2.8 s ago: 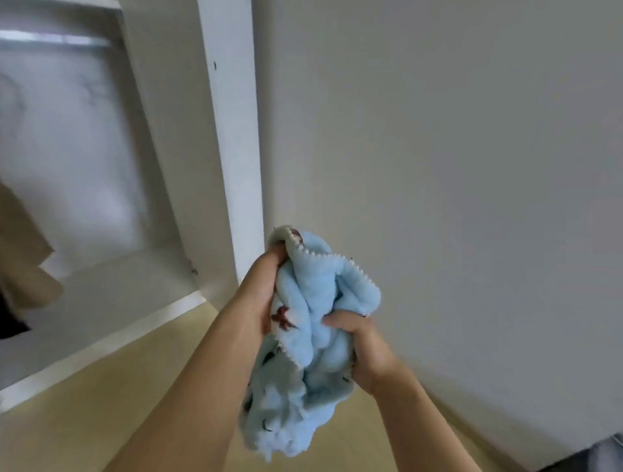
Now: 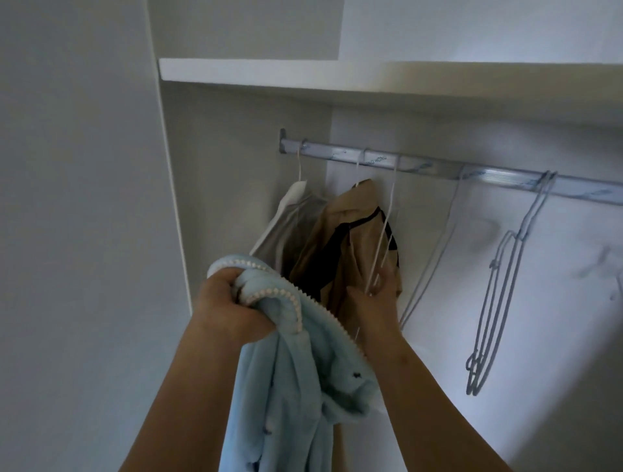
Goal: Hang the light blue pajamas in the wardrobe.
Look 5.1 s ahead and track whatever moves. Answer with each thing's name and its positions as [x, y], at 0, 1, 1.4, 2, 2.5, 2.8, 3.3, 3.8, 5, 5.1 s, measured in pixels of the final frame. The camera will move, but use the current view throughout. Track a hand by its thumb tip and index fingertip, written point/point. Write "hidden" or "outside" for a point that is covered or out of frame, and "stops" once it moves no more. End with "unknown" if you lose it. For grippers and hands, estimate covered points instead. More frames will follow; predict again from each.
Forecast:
light blue pajama top: [287, 370] hidden hidden hidden hidden outside outside outside outside outside
white wire hanger: [382, 248] [350, 282] [374, 399] outside outside outside outside outside outside outside
right hand: [348, 285]/[371, 260] [328, 354]/[320, 381] outside outside outside outside outside outside outside outside

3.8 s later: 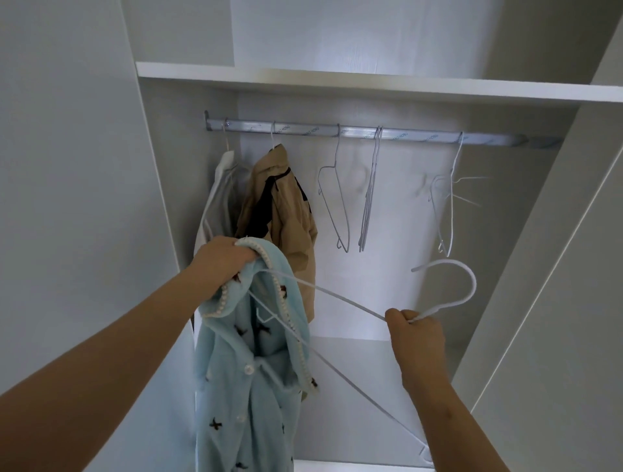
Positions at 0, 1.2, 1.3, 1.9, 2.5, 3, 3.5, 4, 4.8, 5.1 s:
light blue pajama top: [251, 365] [286, 363] [276, 349] [250, 342] [263, 340] [270, 329] [275, 334] [274, 343] [281, 345] [283, 354]
white wire hanger: [355, 331] [341, 286] [321, 257] [311, 244] [302, 239] [271, 241] [249, 256] [247, 259] [283, 247] [303, 254]
left hand: [258, 246]/[251, 260] [314, 246]/[297, 260] [294, 219]/[284, 237] [274, 198]/[275, 209] [256, 189]/[269, 217] [223, 189]/[235, 214] [206, 233]/[201, 248] [241, 248]/[230, 256] [286, 251]/[271, 259] [304, 267]/[285, 274]
right hand: [391, 319]/[409, 334] [359, 263]/[361, 259] [354, 291]/[354, 289] [315, 338]/[324, 326] [344, 316]/[325, 326] [362, 301]/[344, 303] [417, 253]/[371, 269] [381, 293]/[379, 293] [350, 268]/[365, 257] [381, 268]/[366, 257]

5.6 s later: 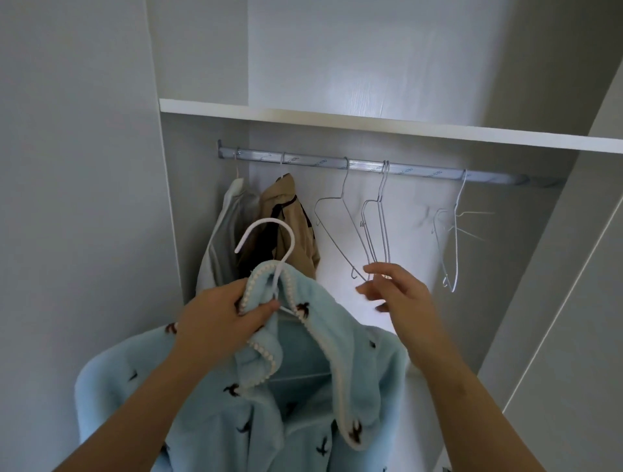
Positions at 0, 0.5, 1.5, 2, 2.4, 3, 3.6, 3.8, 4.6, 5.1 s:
light blue pajama top: [273, 399] [279, 408] [301, 392] [276, 385] [284, 396] [334, 408] [367, 373] [346, 333] [315, 239] [310, 252]
white wire hanger: [277, 287] [300, 271] [324, 229] [273, 230] [304, 235] [374, 288] [362, 267] [344, 230] [310, 156] [312, 171]
left hand: [277, 300]/[263, 308] [302, 305]/[286, 304] [296, 266]/[285, 256] [257, 273]/[243, 280] [278, 276]/[272, 276] [312, 309]/[314, 307] [311, 297]/[313, 299] [297, 260]/[301, 260] [277, 212]/[277, 197] [288, 217]/[280, 197]
right hand: [375, 274]/[356, 275] [344, 299]/[352, 340] [400, 293]/[394, 291] [456, 288]/[445, 319] [345, 304]/[352, 326] [384, 355]/[394, 381] [363, 326]/[356, 327] [345, 285]/[340, 286] [317, 197]/[314, 200] [309, 220]/[312, 221]

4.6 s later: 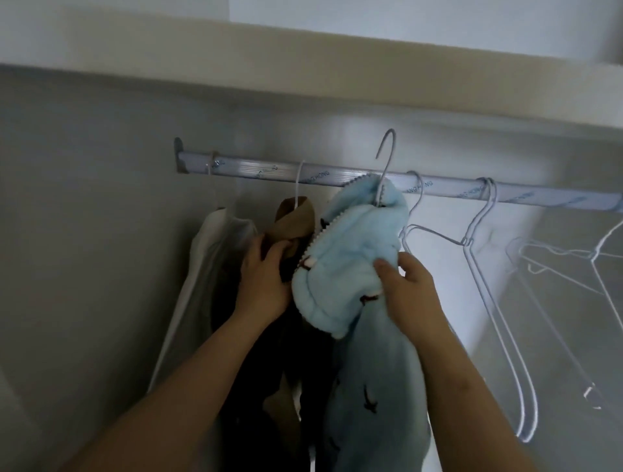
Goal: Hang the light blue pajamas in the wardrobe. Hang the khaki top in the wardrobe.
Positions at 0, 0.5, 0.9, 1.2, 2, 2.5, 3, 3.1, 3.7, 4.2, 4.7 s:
light blue pajama top: [368, 331] [348, 335] [336, 355] [326, 357] [354, 449] stops
white wire hanger: [382, 185] [370, 206] [363, 213] [352, 216] [394, 248] [394, 248] hidden hidden hidden hidden hidden
left hand: [292, 273]/[289, 242] [313, 285]/[297, 244] [303, 297]/[289, 257] [279, 300]/[270, 260] outside unknown
right hand: [377, 256]/[370, 263] [351, 286]/[353, 285] [332, 326]/[352, 283] [327, 327]/[342, 284] outside unknown

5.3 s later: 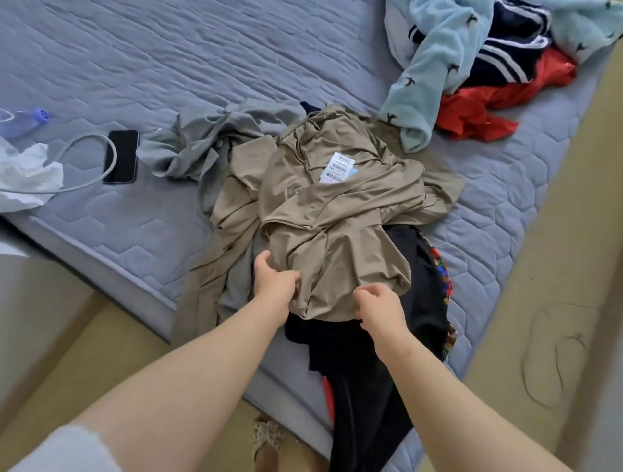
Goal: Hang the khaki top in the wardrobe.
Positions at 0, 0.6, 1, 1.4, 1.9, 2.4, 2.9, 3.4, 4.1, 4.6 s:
khaki top: [331, 214] [326, 231] [348, 280] [324, 345] outside hidden hidden hidden hidden hidden
left hand: [298, 270]/[273, 251] [320, 355]/[343, 344] [262, 333]/[304, 258] [105, 445]/[127, 410] unknown
right hand: [358, 291]/[352, 287] [347, 259]/[351, 242] [379, 375]/[332, 380] outside/[204, 440] unknown

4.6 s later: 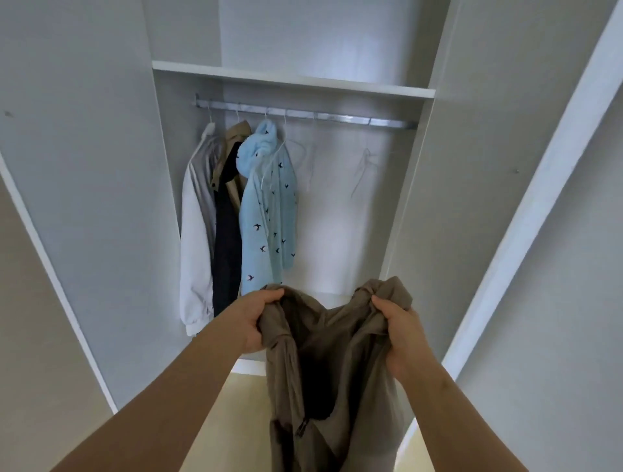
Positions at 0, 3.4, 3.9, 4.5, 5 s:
khaki top: [331, 375] [267, 234] [282, 239] [272, 233] [252, 228]
white wire hanger: [292, 151] [293, 160] [300, 157] [313, 187] [308, 208]
left hand: [290, 296]/[292, 304] [265, 184]/[267, 189] [282, 174]/[284, 182] [267, 168]/[268, 175] [251, 160]/[252, 163]
right hand: [369, 297]/[366, 294] [311, 206]/[317, 212] [317, 213]/[325, 214] [347, 197]/[344, 201] [340, 215]/[338, 218]

